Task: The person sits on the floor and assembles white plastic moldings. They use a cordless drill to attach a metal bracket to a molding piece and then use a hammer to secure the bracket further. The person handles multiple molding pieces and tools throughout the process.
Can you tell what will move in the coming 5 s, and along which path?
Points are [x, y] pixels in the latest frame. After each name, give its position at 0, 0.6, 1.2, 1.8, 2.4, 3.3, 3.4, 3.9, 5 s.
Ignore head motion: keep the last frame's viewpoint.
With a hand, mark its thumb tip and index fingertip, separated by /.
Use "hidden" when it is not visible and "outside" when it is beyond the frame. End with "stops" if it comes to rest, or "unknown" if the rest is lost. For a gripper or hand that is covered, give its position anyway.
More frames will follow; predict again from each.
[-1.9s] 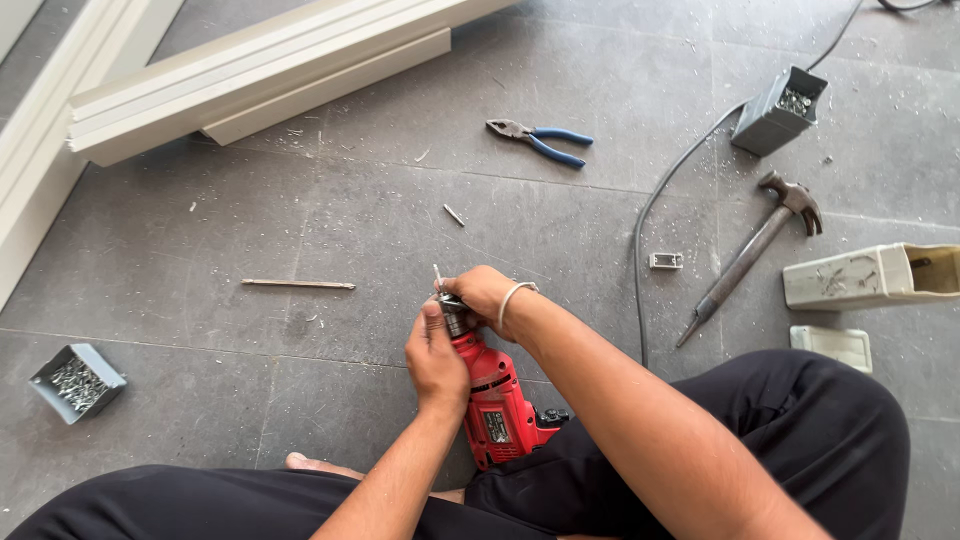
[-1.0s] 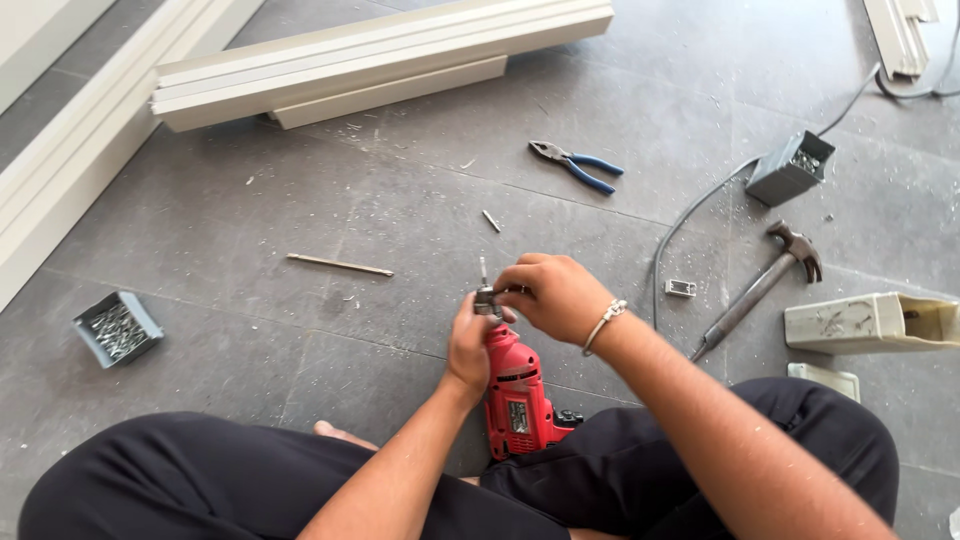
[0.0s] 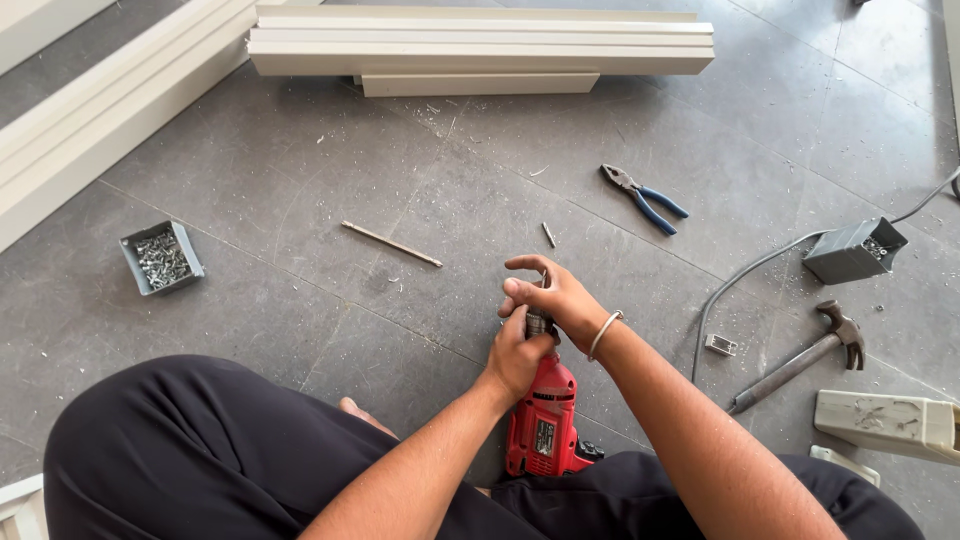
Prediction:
left hand: [547, 336]/[550, 322] [540, 336]/[554, 334] [538, 337]/[555, 320] [539, 336]/[553, 312] [538, 337]/[551, 308] [549, 329]/[537, 311] [553, 325]/[532, 303] [553, 328]/[548, 319] [558, 332]/[534, 298]
right hand: [507, 289]/[507, 267] [523, 303]/[508, 286] [531, 303]/[529, 295] [527, 308]/[525, 296] [533, 302]/[534, 300] [558, 322]/[565, 312] [560, 321]/[555, 323] [567, 326]/[563, 308] [560, 326]/[555, 314]

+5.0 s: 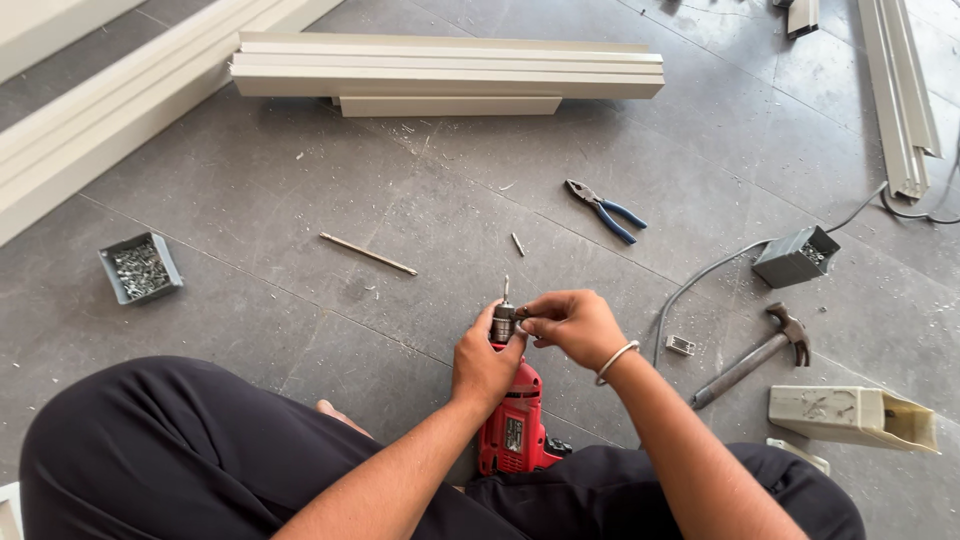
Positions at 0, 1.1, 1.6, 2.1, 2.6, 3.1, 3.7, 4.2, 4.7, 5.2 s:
left hand: [524, 330]/[502, 300] [524, 339]/[510, 316] [518, 337]/[507, 304] [502, 300]/[520, 297] [510, 295]/[527, 314] [510, 298]/[525, 315] [517, 301]/[520, 326] [518, 309]/[521, 331] [518, 308]/[520, 321] [522, 301]/[523, 330]
right hand: [526, 325]/[521, 315] [527, 255]/[483, 299] [502, 270]/[503, 311] [497, 265]/[497, 307] [494, 280]/[495, 308] [497, 281]/[493, 306] [501, 261]/[477, 285] [505, 250]/[506, 299] [501, 260]/[496, 309] [508, 259]/[497, 306]

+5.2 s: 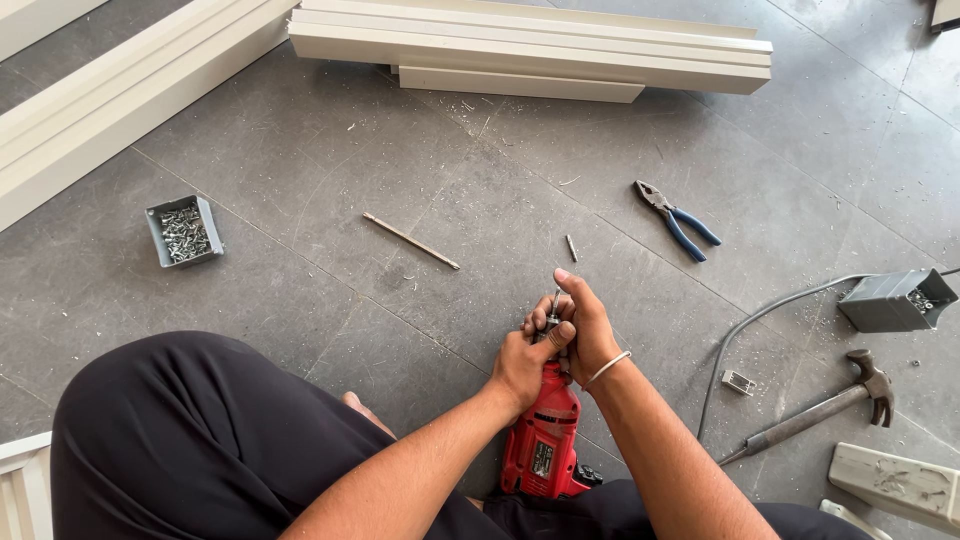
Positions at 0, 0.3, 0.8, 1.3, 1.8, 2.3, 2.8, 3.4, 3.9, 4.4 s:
red electric drill: [545, 435] [546, 435] [544, 436] [542, 444] [513, 385] [518, 383] [519, 388] [643, 409] [714, 399] [752, 438]
long metal driver bit: [411, 241] [411, 241] [411, 241] [411, 241] [411, 241] [411, 241] [411, 241] [411, 241] [433, 253] [528, 333]
black T-shaped chuck key: hidden hidden [573, 341] hidden hidden hidden hidden hidden [651, 391] [651, 391]
left hand: [572, 322]/[567, 351] [574, 320]/[569, 350] [568, 356]/[570, 354] [562, 372]/[558, 369] [499, 283]/[490, 298] [506, 276]/[496, 299] [505, 280]/[495, 304] [657, 368]/[635, 348] [428, 270]/[431, 245] [525, 346]/[515, 335]
right hand: [563, 273]/[543, 323] [566, 276]/[541, 322] [577, 294]/[566, 317] [600, 369]/[608, 361] [572, 454]/[571, 396] [570, 435]/[570, 403] [576, 446]/[575, 414] [626, 445]/[672, 377] [710, 430]/[742, 386] [613, 377]/[625, 341]

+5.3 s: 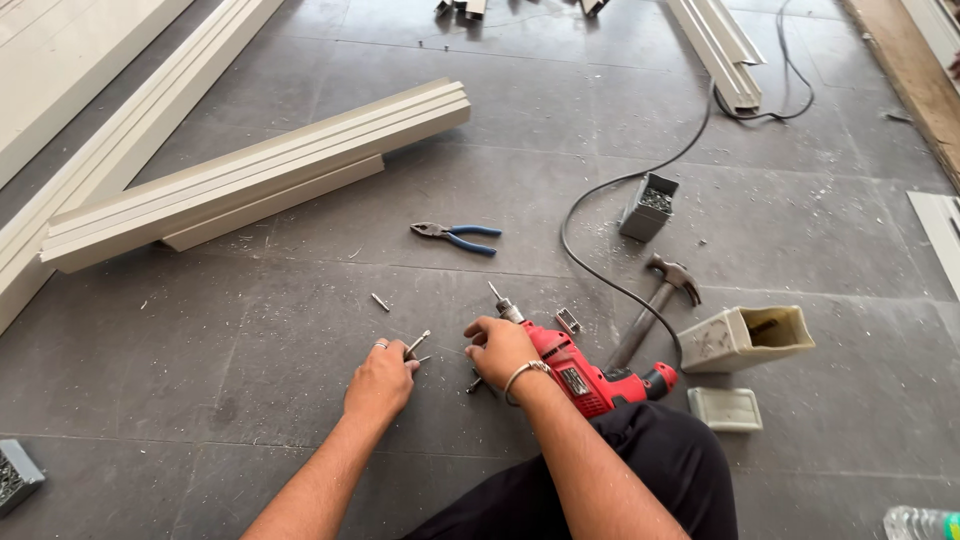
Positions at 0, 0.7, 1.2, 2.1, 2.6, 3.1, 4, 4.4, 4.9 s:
long metal driver bit: [415, 343] [449, 318] [367, 273] [564, 264] [543, 251] [543, 264] stops
black T-shaped chuck key: [475, 384] [492, 354] hidden hidden hidden hidden [616, 300] stops
small metal bracket: [569, 321] [569, 321] [569, 321] [569, 321] [569, 321] [527, 289] [320, 386] [352, 365] [426, 367]
left hand: [416, 361]/[405, 360] [472, 333]/[461, 331] [408, 285]/[380, 285] [572, 265]/[560, 254] [559, 304]/[577, 290] [520, 292]/[514, 284] [264, 426]/[287, 420] [297, 412]/[292, 383] [176, 325]/[151, 316]
right hand: [468, 354]/[469, 337] [484, 330]/[478, 326] [581, 316]/[584, 316] [602, 289]/[606, 269] [578, 270]/[583, 254] [577, 262]/[583, 262] [288, 420]/[289, 385] [305, 385]/[324, 369] [388, 344]/[401, 320]

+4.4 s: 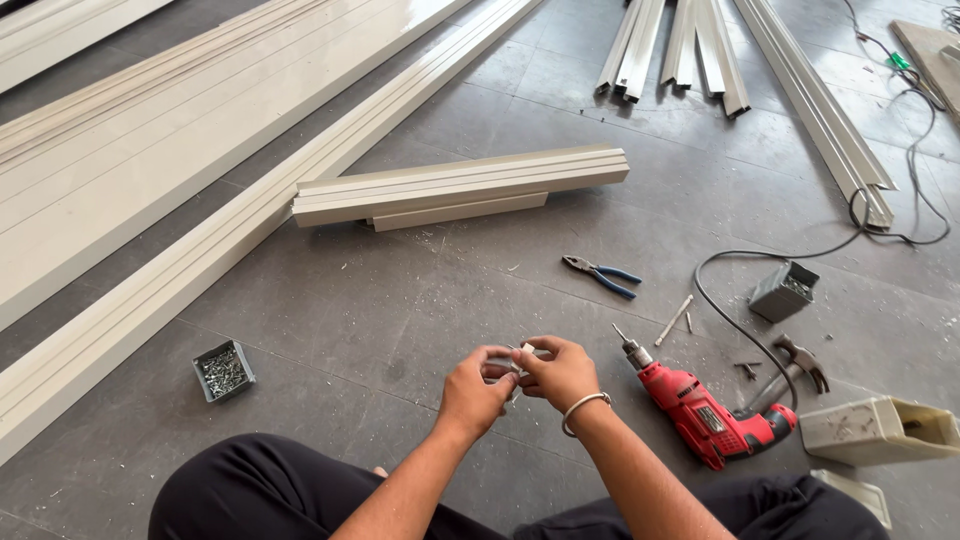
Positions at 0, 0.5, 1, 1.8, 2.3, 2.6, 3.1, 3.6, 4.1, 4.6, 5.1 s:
small metal bracket: [519, 357] [569, 380] stops
shallow gray box of screws: [223, 372] [223, 372] [223, 372] [223, 372] [223, 372] [223, 372] [231, 369] [117, 457] stops
bundle of white moldings: [462, 186] [462, 186] [468, 185] [476, 191] [441, 215] [417, 286] [431, 301] [380, 317] [367, 319] [374, 325] [380, 332]
left hand: [515, 374]/[503, 352] [406, 285]/[380, 274] [387, 277]/[365, 273] [389, 270]/[371, 268] [325, 276]/[306, 275] [231, 308]/[183, 305] [232, 370]/[178, 346] [226, 378]/[149, 329] [388, 348]/[372, 281] [392, 355]/[384, 297] [391, 364]/[392, 310]
right hand: [518, 355]/[523, 348] [552, 348]/[560, 331] [457, 199]/[440, 143] [463, 202]/[444, 156] [440, 236]/[431, 180] [413, 307]/[400, 255] [418, 319]/[409, 268] [372, 344]/[359, 285] [577, 297]/[592, 281] [584, 323]/[593, 296] [610, 359]/[618, 325]

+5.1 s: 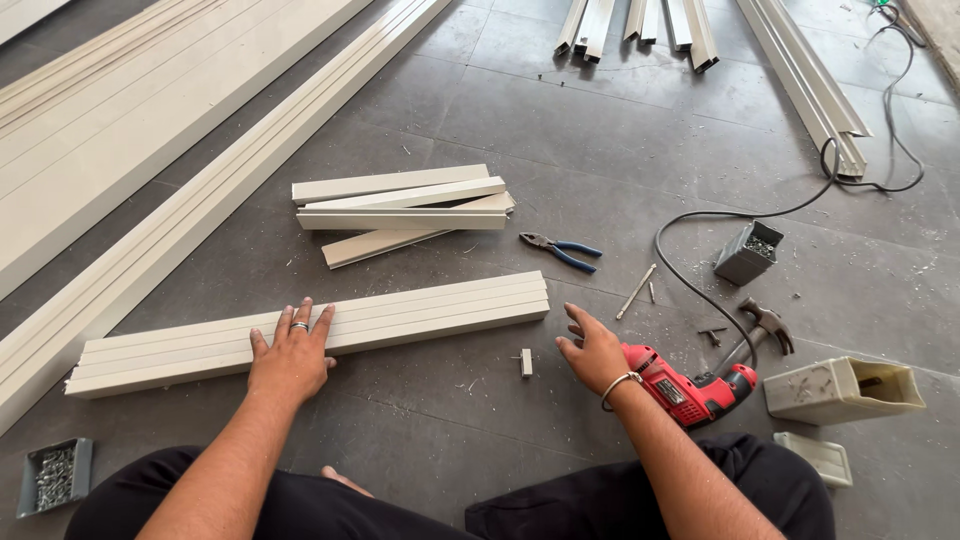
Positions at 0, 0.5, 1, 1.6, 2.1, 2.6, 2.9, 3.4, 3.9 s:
small metal bracket: [526, 361] [526, 361] [530, 355] [554, 348] [562, 356] [564, 357] [557, 349] stops
shallow gray box of screws: [55, 477] [55, 477] [55, 477] [55, 477] [55, 477] [55, 477] [55, 477] [55, 477] [15, 521]
single white molding: hidden hidden [316, 349] [318, 367] [313, 378] [303, 395] [326, 387] stops
left hand: [330, 363]/[328, 307] [313, 404]/[313, 350] [306, 358]/[311, 337] [328, 381]/[322, 356] [329, 395]/[330, 356] [311, 413]/[318, 372] [341, 406]/[348, 363] [105, 466]/[71, 400] [42, 523]/outside
right hand: [560, 340]/[568, 304] [546, 361]/[549, 332] [528, 367]/[532, 344] [551, 354]/[556, 337] [550, 372]/[562, 343] [555, 376]/[563, 345] [551, 367]/[556, 335] [542, 357]/[538, 330] [534, 361]/[535, 332]

